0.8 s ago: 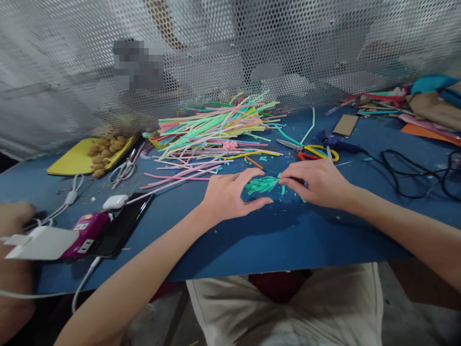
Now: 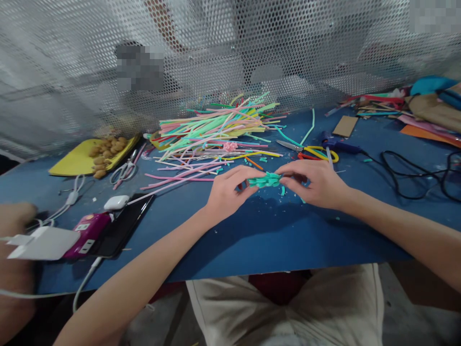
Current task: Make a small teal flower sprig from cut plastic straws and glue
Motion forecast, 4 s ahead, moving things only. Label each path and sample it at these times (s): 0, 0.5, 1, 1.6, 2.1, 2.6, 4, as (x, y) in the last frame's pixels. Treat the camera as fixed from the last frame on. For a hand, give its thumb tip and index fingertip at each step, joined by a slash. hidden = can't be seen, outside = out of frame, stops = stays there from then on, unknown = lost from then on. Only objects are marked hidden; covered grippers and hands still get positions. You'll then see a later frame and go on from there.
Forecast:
teal straw flower sprig: (264, 180) (268, 184) (272, 188) (276, 188) (272, 194) (275, 195) (274, 191)
left hand: (260, 186)/(264, 178) (262, 188)/(268, 182) (262, 191)/(272, 191) (257, 196)/(271, 195) (269, 198)/(272, 201) stops
right hand: (283, 181)/(277, 176) (285, 180)/(281, 181) (283, 187)/(275, 180) (286, 184)/(284, 186) (283, 193)/(280, 192) (286, 192)/(285, 192) (285, 194)/(288, 194)

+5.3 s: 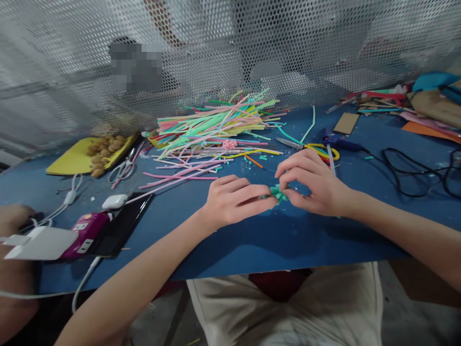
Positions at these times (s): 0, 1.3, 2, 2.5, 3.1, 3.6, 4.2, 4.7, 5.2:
teal straw flower sprig: (276, 193) (273, 194) (265, 175) (271, 165) (271, 174) (270, 172) (269, 173) (271, 159) (270, 125)
left hand: (268, 200)/(274, 201) (272, 196)/(270, 193) (262, 184)/(255, 176) (250, 170)/(249, 169) (253, 179)/(255, 181) (255, 183)/(253, 176) (254, 178)/(257, 174) (227, 165)/(235, 153) (258, 177)/(266, 171)
right hand: (286, 190)/(284, 191) (281, 198)/(283, 197) (283, 183)/(277, 172) (293, 165)/(285, 162) (291, 171)/(283, 170) (291, 171)/(284, 170) (286, 173)/(283, 171) (291, 162)/(287, 163) (282, 146)/(280, 161)

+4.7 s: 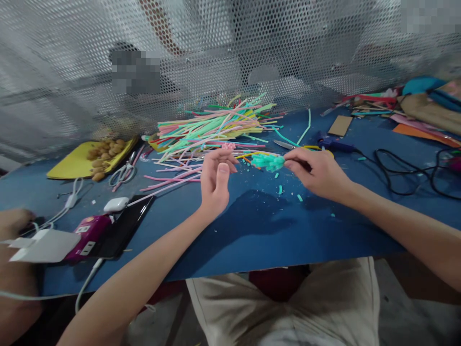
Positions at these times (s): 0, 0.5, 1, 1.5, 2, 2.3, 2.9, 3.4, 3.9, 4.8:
teal straw flower sprig: (268, 161) (265, 130) (232, 146) (227, 134) (225, 126) (263, 155) (271, 166) (286, 147) (290, 141) (210, 121)
left hand: (226, 167)/(234, 156) (255, 179)/(263, 173) (242, 166)/(250, 172) (237, 158)/(238, 168) (224, 148)/(234, 156) (249, 169)/(250, 173) (250, 175)/(253, 172) (228, 159)/(223, 164) (216, 151)/(217, 148) (226, 153)/(236, 155)
right hand: (287, 164)/(284, 164) (277, 149)/(276, 163) (248, 181)/(254, 199) (303, 152)/(307, 153) (304, 157)/(310, 153) (292, 162)/(295, 162) (281, 178)/(269, 150) (293, 153)/(288, 147) (300, 144)/(297, 138) (316, 136)/(311, 144)

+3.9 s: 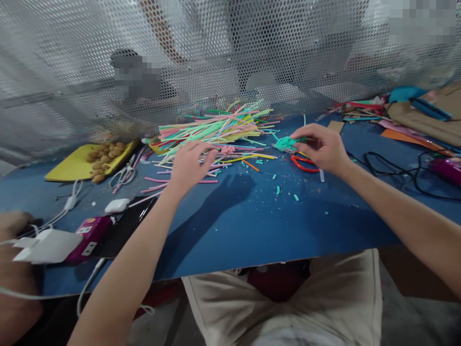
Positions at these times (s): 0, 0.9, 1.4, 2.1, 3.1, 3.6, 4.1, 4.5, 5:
teal straw flower sprig: (285, 144) (212, 126) (212, 123) (212, 136) (233, 137) (240, 139) (236, 137) (230, 132) (240, 140)
red and yellow handled scissors: (299, 159) (299, 159) (299, 159) (299, 159) (299, 159) (299, 159) (298, 156) (305, 133) hidden
left hand: (217, 153)/(217, 151) (227, 155)/(236, 157) (224, 152)/(230, 153) (231, 155)/(238, 155) (233, 160)/(240, 155) (234, 158)/(239, 163) (234, 154)/(238, 165) (227, 149)/(224, 158) (230, 157)/(234, 166)
right hand: (295, 147)/(292, 142) (309, 140)/(305, 147) (303, 150)/(307, 156) (282, 170)/(282, 175) (306, 170)/(317, 172) (305, 163)/(305, 156) (304, 161)/(310, 157) (298, 145)/(315, 148) (292, 162)/(313, 144)

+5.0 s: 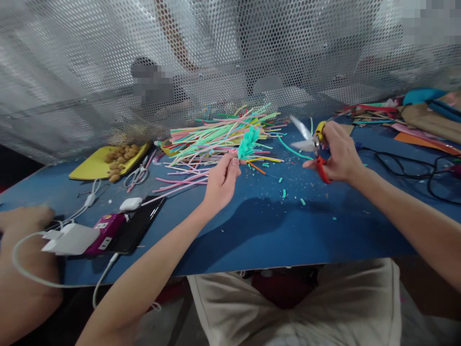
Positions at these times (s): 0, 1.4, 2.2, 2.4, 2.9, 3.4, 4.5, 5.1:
teal straw flower sprig: (249, 143) (259, 156) (262, 159) (262, 159) (263, 160) hidden (266, 162) (262, 161)
red and yellow handled scissors: (316, 146) (296, 167) (298, 166) (299, 167) (301, 169) (300, 165) (313, 156) (317, 157)
left hand: (238, 160)/(242, 168) (249, 181)/(254, 182) (252, 184)/(256, 184) stops
right hand: (300, 166)/(322, 147) (288, 181)/(316, 170) (297, 175)/(315, 170) (299, 175)/(316, 170) (305, 171)/(320, 174) (297, 173)/(319, 173) (307, 165)/(329, 160) (311, 164)/(331, 157)

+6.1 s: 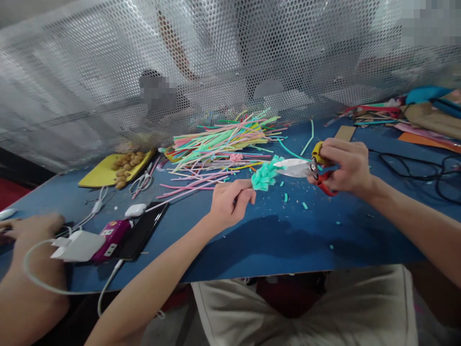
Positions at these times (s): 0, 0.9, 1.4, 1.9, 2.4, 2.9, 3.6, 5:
teal straw flower sprig: (267, 174) (269, 177) (267, 173) (262, 166) (270, 185) (271, 188) (271, 186) (272, 178)
red and yellow handled scissors: (312, 167) (315, 170) (313, 166) (317, 149) (307, 173) (308, 179) (307, 176) (315, 164)
right hand: (307, 172)/(329, 169) (319, 168)/(335, 171) (317, 167)/(332, 170) (301, 166)/(320, 159) (299, 189)/(320, 172) (301, 181)/(319, 174) (304, 180)/(322, 176) (303, 180)/(315, 164)

